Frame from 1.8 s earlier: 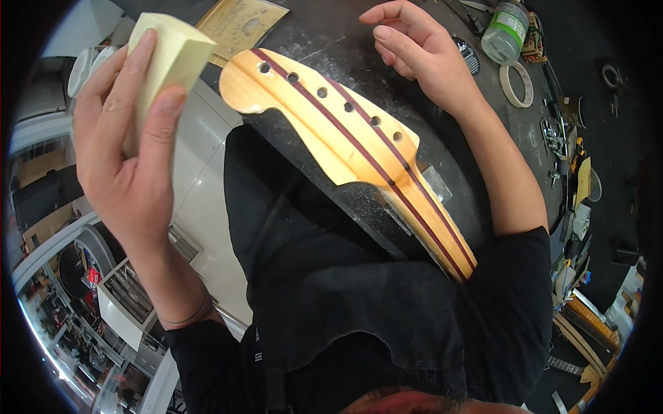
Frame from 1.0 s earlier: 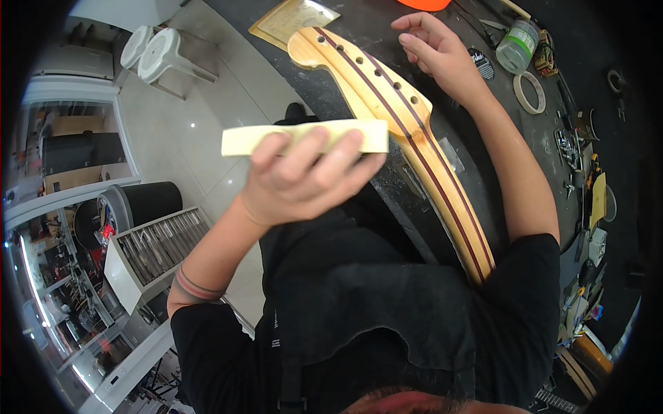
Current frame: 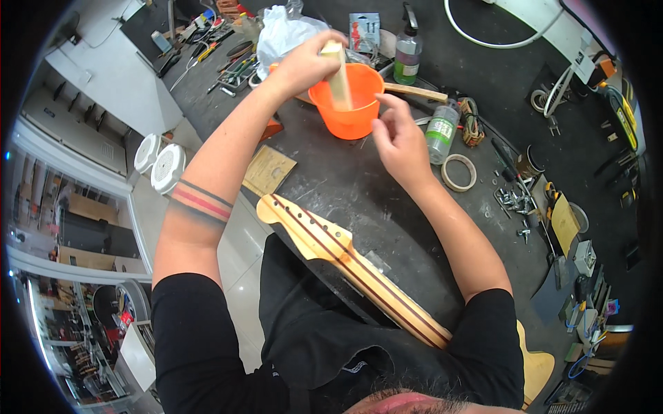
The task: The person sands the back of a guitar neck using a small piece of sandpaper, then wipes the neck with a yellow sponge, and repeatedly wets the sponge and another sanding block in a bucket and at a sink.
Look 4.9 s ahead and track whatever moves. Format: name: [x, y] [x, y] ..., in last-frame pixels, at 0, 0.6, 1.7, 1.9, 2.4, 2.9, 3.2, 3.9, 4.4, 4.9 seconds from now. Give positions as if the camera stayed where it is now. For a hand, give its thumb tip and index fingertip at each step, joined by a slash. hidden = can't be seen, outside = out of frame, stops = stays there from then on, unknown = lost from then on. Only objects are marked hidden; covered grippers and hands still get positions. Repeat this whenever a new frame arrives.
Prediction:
yellow sponge: [338, 77] [356, 95] hidden hidden hidden hidden [354, 89] [326, 96] [330, 82] [320, 79]
left hand: [331, 66]/[345, 47] [358, 98]/[361, 88] [351, 105]/[345, 103] [352, 107]/[347, 106] [357, 109]/[352, 109] [352, 108]/[349, 105] [353, 100]/[354, 98] [334, 85]/[331, 65] [301, 62]/[314, 41] [327, 86]/[323, 56]
right hand: [377, 123]/[380, 100] [363, 122]/[366, 104] [364, 129]/[367, 105] [367, 131]/[367, 106] [366, 129]/[366, 105] [368, 132]/[367, 105] [363, 124]/[367, 107] [358, 126]/[368, 106] [316, 113]/[312, 84] [310, 97]/[312, 78]

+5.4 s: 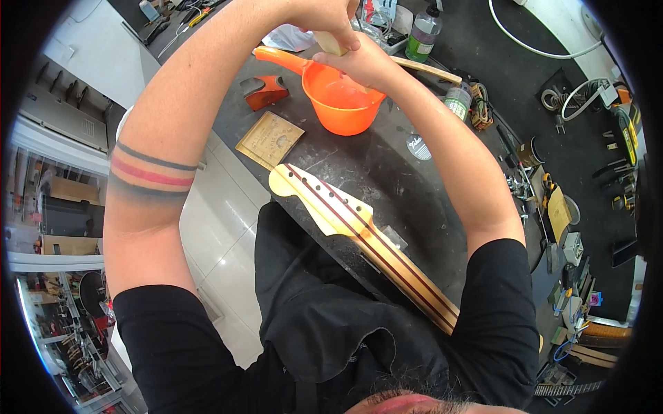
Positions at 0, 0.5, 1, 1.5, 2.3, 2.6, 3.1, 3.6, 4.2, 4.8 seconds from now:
yellow sponge: [330, 43] [335, 76] [330, 75] [239, 61] hidden hidden hidden hidden hidden hidden
left hand: [348, 50]/[337, 20] [321, 76]/[353, 42] [314, 44]/[329, 35] [241, 141]/[243, 85] [35, 193]/[42, 187] [37, 213]/[43, 213] [45, 129]/[49, 126] [54, 114]/[53, 111] [57, 93]/[55, 91] [61, 81]/[60, 80]
right hand: [314, 62]/[324, 52] [356, 86]/[352, 46] [354, 80]/[350, 71] [396, 59]/[398, 41] [72, 122]/[72, 129] [47, 146]/[47, 152] [59, 105]/[60, 110] [57, 93]/[57, 94] unknown

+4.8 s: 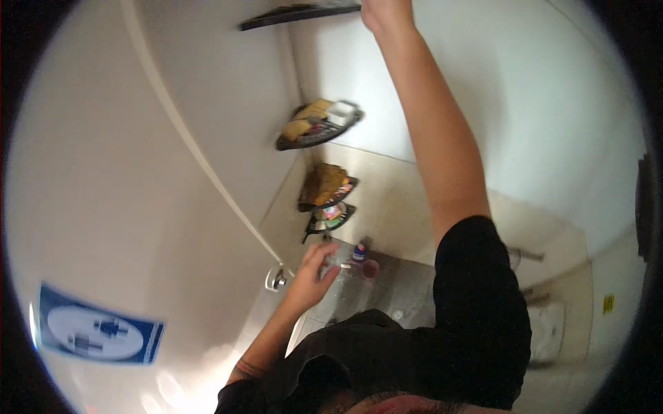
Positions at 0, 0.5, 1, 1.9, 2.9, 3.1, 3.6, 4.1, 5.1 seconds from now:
blue sponge block: [448, 189] [499, 293] [448, 367] [425, 388] [424, 393] [423, 389] stops
left hand: [335, 267]/[335, 247] [491, 283]/[503, 274] [433, 361]/[430, 361] [415, 382]/[414, 378] [418, 384]/[415, 382] [416, 383]/[410, 383] [408, 384]/[406, 386] [410, 386]/[403, 382] [402, 384]/[404, 385]
right hand: outside [469, 294]/[470, 286] [413, 391]/[403, 403] [417, 386]/[411, 389] [412, 387]/[408, 395] [410, 383]/[408, 396] [415, 392]/[410, 387] [410, 392]/[411, 391] [406, 393]/[407, 395]

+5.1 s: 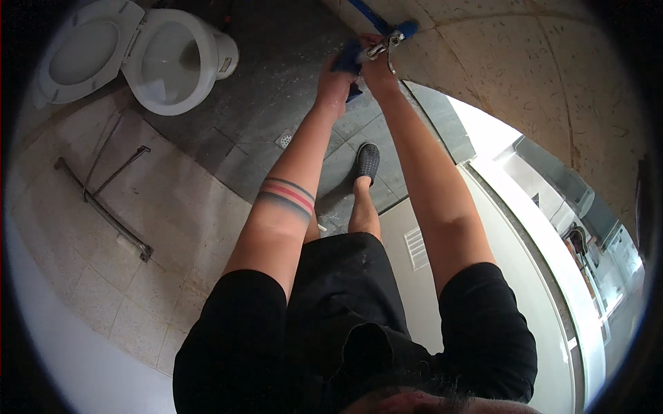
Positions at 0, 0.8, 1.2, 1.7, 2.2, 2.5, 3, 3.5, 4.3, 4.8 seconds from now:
blue sponge block: [349, 64] [262, 105] [219, 100] [154, 103] [153, 126] [138, 122] [128, 140] [97, 165] [57, 207] hidden
left hand: [362, 71]/[356, 55] [283, 128]/[274, 126] [214, 114]/[204, 95] [152, 111]/[156, 117] [147, 134]/[147, 129] [134, 134]/[135, 126] [109, 131]/[127, 142] [26, 197]/[32, 190] [60, 217]/[71, 215] [27, 228]/[41, 217]
right hand: [368, 45]/[367, 36] [281, 85]/[238, 85] [233, 102]/[229, 89] [166, 117]/[141, 64] [165, 121]/[161, 111] [154, 153]/[159, 142] [133, 127]/[124, 115] [52, 215]/[57, 202] [70, 208]/[43, 171] [50, 208]/[48, 190]

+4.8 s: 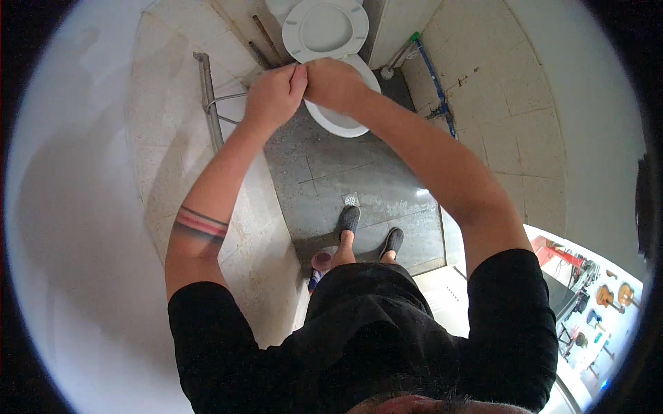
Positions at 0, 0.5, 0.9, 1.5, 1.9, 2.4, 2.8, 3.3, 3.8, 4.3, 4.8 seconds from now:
blue sponge block: hidden hidden hidden [294, 158] [488, 249] [547, 248] [588, 222] [598, 224] [610, 196] [616, 162] [600, 102]
left hand: [301, 63]/[295, 77] [303, 61]/[287, 65] [303, 72]/[286, 76] [301, 160]/[300, 141] [488, 244]/[496, 233] [563, 223]/[556, 235] [585, 208]/[581, 212] [602, 213]/[599, 214] [609, 185]/[606, 176] [618, 162]/[614, 160] [602, 99]/[597, 97]
right hand: [303, 85]/[309, 77] [271, 94]/[278, 89] [285, 101]/[290, 92] [401, 236]/[400, 221] [500, 255]/[491, 239] [551, 255]/[551, 246] [598, 240]/[601, 228] [604, 234]/[603, 227] [613, 199]/[611, 196] [615, 168]/[618, 163] [604, 120]/[602, 118]

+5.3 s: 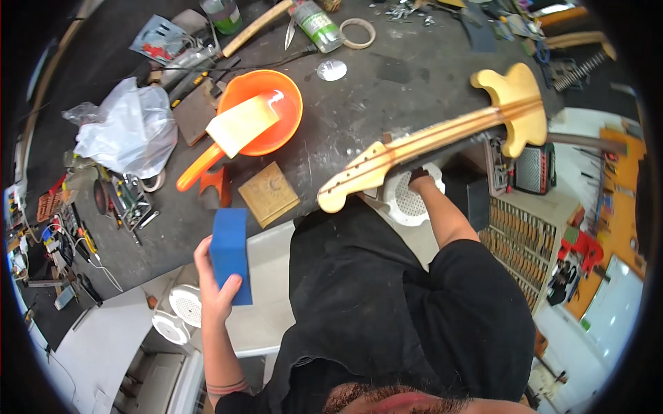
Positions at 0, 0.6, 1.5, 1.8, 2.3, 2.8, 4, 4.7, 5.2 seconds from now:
yellow sponge: [243, 125] [243, 125] [243, 125] [243, 125] [243, 125] [258, 97] [227, 105] [153, 139] hidden
blue sponge block: [230, 256] [269, 228] [363, 183] [315, 229] [395, 95] [387, 82] [398, 94] stops
left hand: [239, 276]/[212, 236] [283, 250]/[259, 225] [343, 196]/[341, 163] [306, 247]/[295, 219] [342, 98]/[254, 61] [244, 102]/[217, 81] [237, 98]/[200, 82] [152, 139]/[150, 147] [192, 119]/[175, 120]
right hand: [411, 177]/[412, 170] [439, 143]/[435, 133] [468, 155]/[445, 149] [436, 111]/[414, 107] [360, 70]/outside [380, 96]/[335, 61] [242, 107]/[192, 109] [189, 129]/[175, 136] [199, 141]/[184, 133]

